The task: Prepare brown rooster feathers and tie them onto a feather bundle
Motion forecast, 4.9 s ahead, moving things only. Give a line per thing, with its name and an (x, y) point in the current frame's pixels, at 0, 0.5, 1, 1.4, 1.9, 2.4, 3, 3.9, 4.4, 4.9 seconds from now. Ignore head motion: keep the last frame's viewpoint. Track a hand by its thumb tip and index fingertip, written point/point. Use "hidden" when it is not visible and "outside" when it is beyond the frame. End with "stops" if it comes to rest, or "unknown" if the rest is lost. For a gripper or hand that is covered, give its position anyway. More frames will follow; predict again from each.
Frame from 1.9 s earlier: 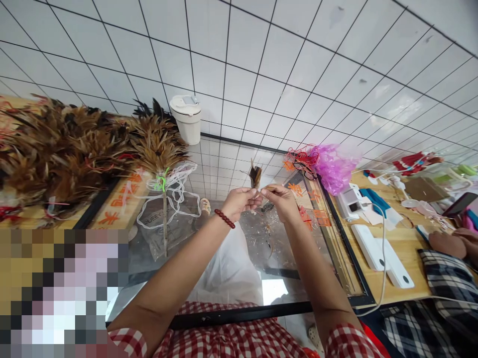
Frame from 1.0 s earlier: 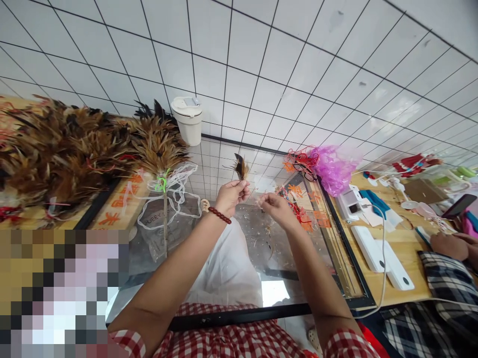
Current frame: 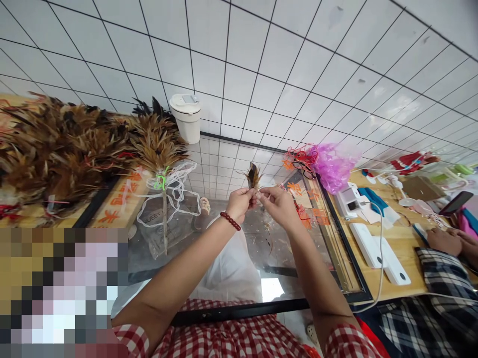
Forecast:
small bunch of brown feathers: (253, 179) (263, 182) (266, 184) (265, 183) (268, 182) (282, 192) (269, 184) (247, 173) (262, 182) (248, 172)
left hand: (259, 189)/(256, 194) (267, 194)/(263, 199) (269, 196)/(271, 202) (265, 197)/(267, 202) (269, 195)/(268, 201) (280, 206)/(282, 213) (275, 201)/(274, 203) (256, 184)/(257, 186) (269, 197)/(269, 199) (254, 185)/(256, 187)
right hand: (257, 197)/(256, 194) (264, 192)/(266, 192) (267, 191)/(270, 197) (269, 189)/(270, 193) (282, 192)/(280, 197) (279, 200)/(280, 208) (285, 197)/(282, 193) (290, 199)/(287, 187) (268, 191)/(272, 181) (269, 206)/(265, 208)

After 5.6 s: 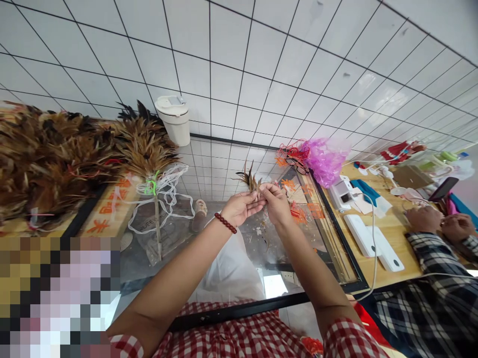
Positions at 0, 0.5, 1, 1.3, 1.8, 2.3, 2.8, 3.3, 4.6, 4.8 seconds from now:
small bunch of brown feathers: (252, 183) (239, 173) (239, 172) (248, 176) (254, 178) (244, 178) (252, 179) (247, 181) (271, 189) (250, 183)
left hand: (259, 194)/(260, 194) (245, 185)/(247, 185) (245, 185)/(247, 186) (254, 189)/(255, 190) (261, 192)/(258, 197) (251, 188)/(252, 190) (257, 191)/(255, 195) (256, 189)/(257, 193) (269, 205)/(269, 208) (259, 194)/(259, 195)
right hand: (260, 187)/(260, 189) (272, 184)/(271, 186) (270, 201)/(272, 204) (265, 200)/(267, 203) (259, 189)/(260, 192) (266, 183)/(268, 188) (258, 189)/(262, 191) (254, 198)/(260, 174) (260, 199)/(264, 199) (258, 199)/(259, 180)

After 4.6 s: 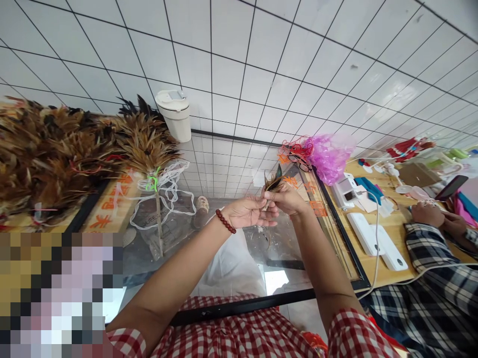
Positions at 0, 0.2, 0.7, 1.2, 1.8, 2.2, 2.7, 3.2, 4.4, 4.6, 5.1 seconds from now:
small bunch of brown feathers: (273, 186) (252, 179) (246, 182) (264, 188) (266, 181) (251, 178) (217, 163) (231, 168) (267, 185) (263, 182) (260, 184)
left hand: (270, 202)/(271, 205) (261, 191)/(260, 192) (255, 189)/(257, 190) (269, 200)/(268, 205) (268, 195)/(268, 202) (257, 188)/(259, 192) (227, 169)/(228, 171) (240, 176)/(241, 180) (268, 199)/(269, 205) (264, 195)/(266, 201) (263, 196)/(265, 200)
right hand: (262, 196)/(266, 196) (259, 196)/(261, 177) (256, 193)/(259, 172) (273, 199)/(266, 203) (260, 193)/(265, 195) (256, 195)/(259, 176) (264, 205)/(258, 208) (284, 231)/(279, 227) (273, 192)/(271, 195) (279, 210)/(275, 209) (276, 218)/(272, 223)

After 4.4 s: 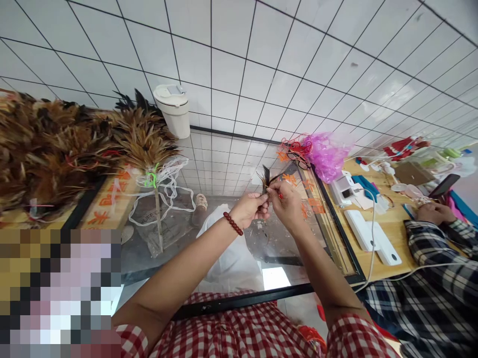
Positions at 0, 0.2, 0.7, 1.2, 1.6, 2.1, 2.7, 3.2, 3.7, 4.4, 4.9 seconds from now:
small bunch of brown feathers: (267, 182) (263, 179) (259, 181) (265, 184) (269, 184) (279, 186) (245, 167) (250, 170) (262, 178) (260, 178) (268, 182)
left hand: (268, 196)/(268, 201) (264, 192)/(266, 198) (263, 193)/(265, 197) (267, 197)/(268, 204) (272, 195)/(268, 203) (281, 204)/(276, 212) (250, 179)/(250, 185) (251, 183)/(254, 188) (259, 191)/(261, 197) (262, 190)/(264, 195) (267, 193)/(265, 201)
right hand: (273, 189)/(271, 192) (278, 207)/(274, 206) (276, 215)/(272, 219) (271, 200)/(265, 195) (278, 196)/(280, 192) (274, 197)/(276, 206) (294, 184)/(294, 183) (283, 185)/(279, 185) (266, 193)/(264, 195) stops

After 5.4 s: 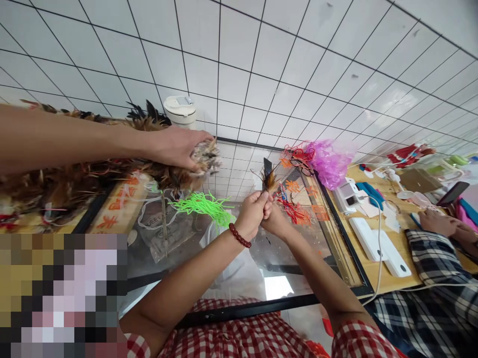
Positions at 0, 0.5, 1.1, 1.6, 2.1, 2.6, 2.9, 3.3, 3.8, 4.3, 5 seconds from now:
small bunch of brown feathers: (269, 179) (258, 162) (227, 176) (228, 165) (225, 182) (238, 170) (236, 170) (222, 177) (239, 173) (232, 166) (243, 177)
bundle of neon green cords: (203, 207) (203, 207) (203, 211) (198, 230) (280, 233) (344, 231) (333, 237) (334, 243) stops
small bundle of red cords: (294, 211) (294, 211) (294, 211) (294, 211) (294, 211) (294, 211) (294, 211) (296, 214) (300, 214) (303, 212) (334, 233)
left hand: (270, 190)/(270, 200) (264, 172)/(262, 186) (226, 187)/(220, 191) (230, 184)/(222, 191) (224, 196)/(217, 201) (233, 187)/(229, 199) (241, 185)/(241, 192) (229, 187)/(226, 195) (245, 186)/(242, 195) (238, 178)/(236, 188) (249, 188)/(245, 198)

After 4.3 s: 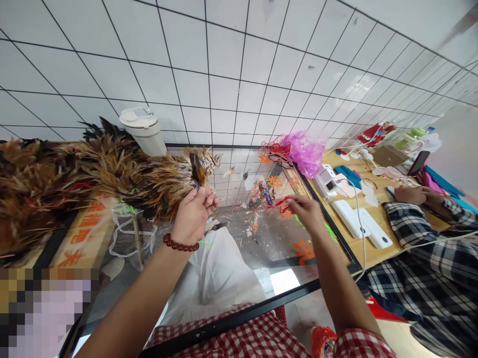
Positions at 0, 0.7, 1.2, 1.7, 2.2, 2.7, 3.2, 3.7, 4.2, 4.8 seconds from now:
small bunch of brown feathers: (199, 173) (215, 182) (202, 176) (158, 161) (189, 200) (125, 208) (219, 195) (220, 196) (194, 191) (191, 194)
small bundle of red cords: (284, 206) (316, 221) stops
single dark feather: (217, 227) (217, 227) (217, 227) (217, 227) (215, 226) (191, 213) (227, 211) hidden hidden hidden
left hand: (209, 184)/(209, 195) (224, 192)/(222, 203) (211, 185)/(211, 194) (176, 172)/(178, 178) (197, 212)/(193, 222) (152, 217)/(149, 225) (226, 207)/(226, 214) (223, 207)/(221, 217) (201, 200)/(200, 210) (198, 201)/(199, 209)
right hand: (285, 199)/(282, 201) (270, 219)/(269, 218) (293, 216)/(292, 218) unknown

